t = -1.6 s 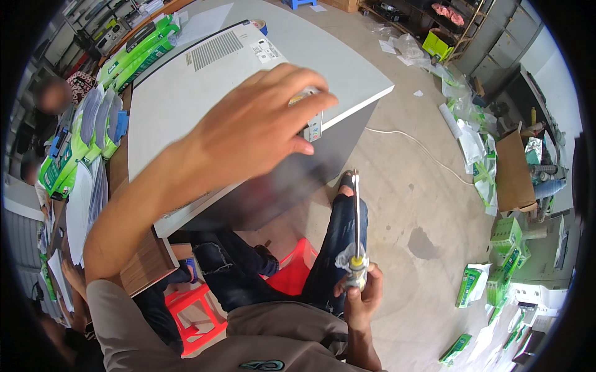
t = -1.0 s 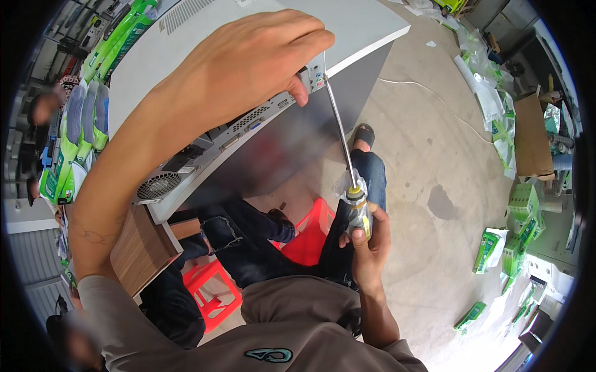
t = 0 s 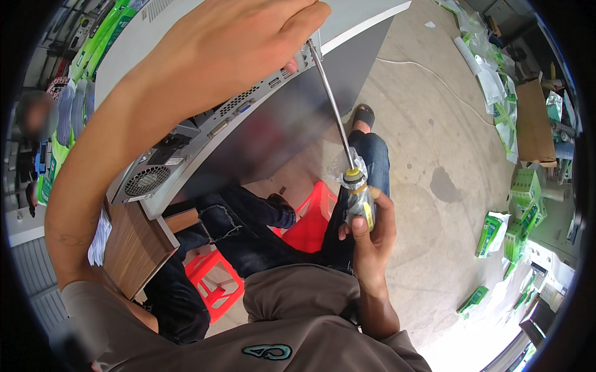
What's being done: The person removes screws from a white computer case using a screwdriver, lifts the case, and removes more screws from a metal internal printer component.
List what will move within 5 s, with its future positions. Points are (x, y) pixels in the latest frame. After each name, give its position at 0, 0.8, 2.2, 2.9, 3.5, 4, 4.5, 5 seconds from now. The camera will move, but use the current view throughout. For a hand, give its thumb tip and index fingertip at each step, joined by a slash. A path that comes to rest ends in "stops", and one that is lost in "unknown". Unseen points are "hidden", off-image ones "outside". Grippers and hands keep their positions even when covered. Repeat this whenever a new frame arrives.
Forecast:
yellow-handled screwdriver: (348, 156) (352, 168) (346, 170) (374, 163) (397, 162) (395, 160) (383, 157) (366, 146)
left hand: (297, 54)/(324, 4) (299, 55)/(325, 3) (295, 64)/(318, 10) (296, 48)/(321, 2) (298, 41)/(322, 2) (300, 57)/(326, 4) (303, 62)/(327, 4) (300, 72)/outside
right hand: (357, 215)/(367, 190) (346, 243)/(377, 213) (368, 221)/(346, 211) (392, 232)/(399, 214) (443, 230)/(435, 213) (428, 229)/(429, 208) (436, 215)/(402, 210) (392, 211)/(378, 185)

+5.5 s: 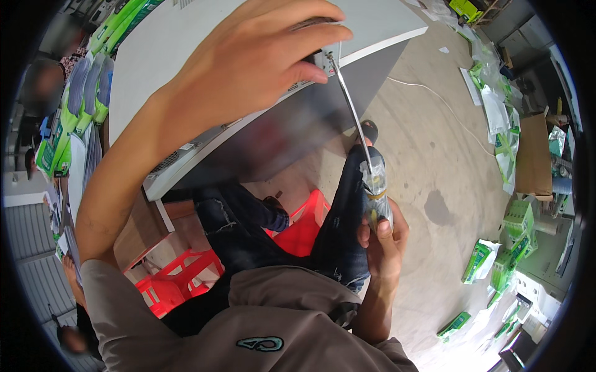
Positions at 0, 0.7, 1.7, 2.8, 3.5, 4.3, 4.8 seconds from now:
yellow-handled screwdriver: (368, 158) (372, 181) (332, 206) (363, 189) (361, 184) (366, 187) (367, 184)
left hand: (317, 67)/(356, 34) (234, 81)/(257, 68) (258, 189)/(257, 184) (246, 95)/(251, 81) (318, 15)/(320, 5) (317, 28)/(326, 18) (326, 40)/(340, 38)
right hand: (387, 221)/(373, 195) (390, 243)/(380, 210) (346, 262)/(345, 229) (369, 233)/(360, 213) (373, 230)/(360, 211) (374, 228)/(362, 216) (375, 227)/(363, 217)

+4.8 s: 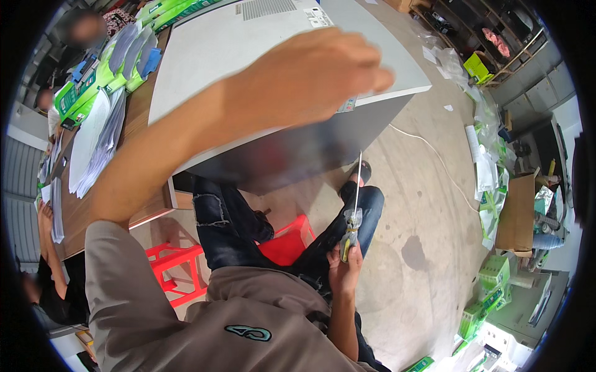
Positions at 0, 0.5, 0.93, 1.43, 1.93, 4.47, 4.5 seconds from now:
yellow-handled screwdriver: (356, 209) (352, 210) (405, 137) (297, 12) (152, 69) (170, 73) (171, 71)
left hand: (356, 85)/(365, 86) (280, 119)/(291, 108) (177, 127)/(174, 108) (170, 84)/(172, 88) (168, 81)/(160, 74) (182, 92)/(174, 77) (182, 93)/(175, 78)
right hand: (357, 248)/(347, 237) (356, 246)/(347, 235) (399, 183)/(407, 170) (318, 37)/(336, 12) (142, 76)/(139, 69) (248, 48)/(252, 26) (248, 49)/(252, 27)

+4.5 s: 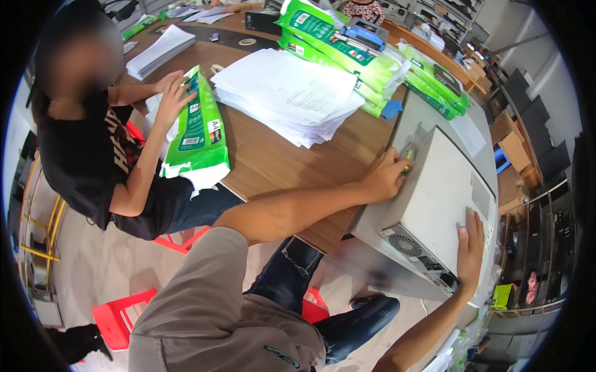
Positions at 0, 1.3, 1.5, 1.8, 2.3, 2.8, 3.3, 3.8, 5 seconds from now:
yellow-handled screwdriver: (411, 154) (427, 125) stops
left hand: (401, 179)/(410, 166) (408, 140)/(420, 128) (408, 135)/(412, 128) (415, 139)/(416, 135) (416, 149)/(420, 143) (416, 150)/(420, 142) (416, 148)/(420, 141) (415, 146)/(419, 140) (362, 8)/(342, 1)
right hand: (463, 229)/(472, 213) (461, 231)/(470, 217) (459, 229)/(469, 215) (460, 231)/(469, 217) (460, 231)/(469, 218) (463, 235)/(471, 223) (465, 235)/(485, 219) (458, 231)/(477, 213) (455, 222)/(466, 206)

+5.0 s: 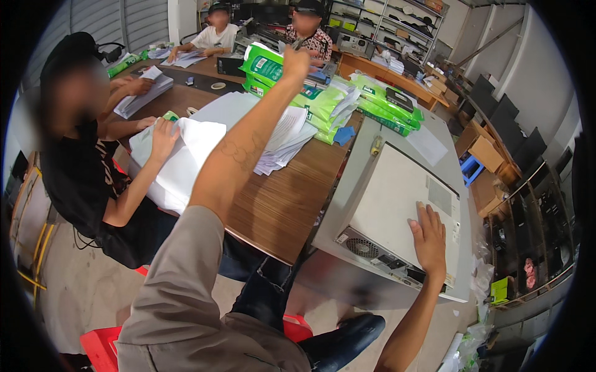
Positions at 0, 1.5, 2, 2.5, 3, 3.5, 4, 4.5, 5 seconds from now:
white computer case: (405, 214) (405, 214) (405, 214) (405, 214) (405, 214) (405, 217) (405, 220) (398, 237) (400, 212)
left hand: (306, 48)/(291, 43) (367, 160)/(371, 159) (367, 160)/(372, 159) (365, 158)/(371, 158) (368, 160)/(371, 158) (363, 159)/(369, 161) (367, 162)/(366, 165) (361, 175)/(341, 194) (351, 158)/(334, 170)

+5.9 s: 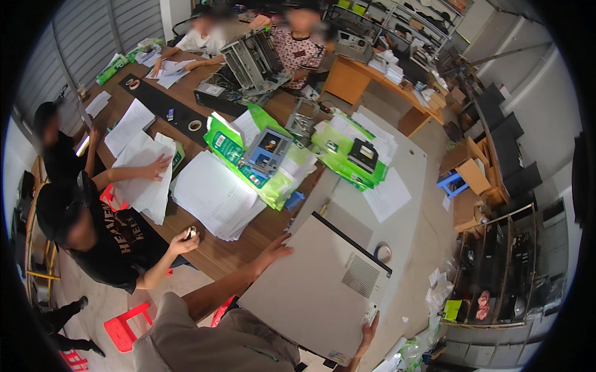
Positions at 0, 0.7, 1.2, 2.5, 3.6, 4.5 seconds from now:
white computer case: (319, 286) (391, 367) (432, 355) (456, 171) (419, 149) (413, 145)
left hand: (292, 249)/(291, 234) (399, 337)/(398, 320) (440, 328)/(437, 315) (446, 166)/(435, 162) (437, 167)/(427, 170) (430, 158)/(431, 164)
right hand: (368, 326)/(375, 312) outside outside (475, 170)/(469, 163) (410, 127)/(395, 132) (361, 73)/(354, 70)

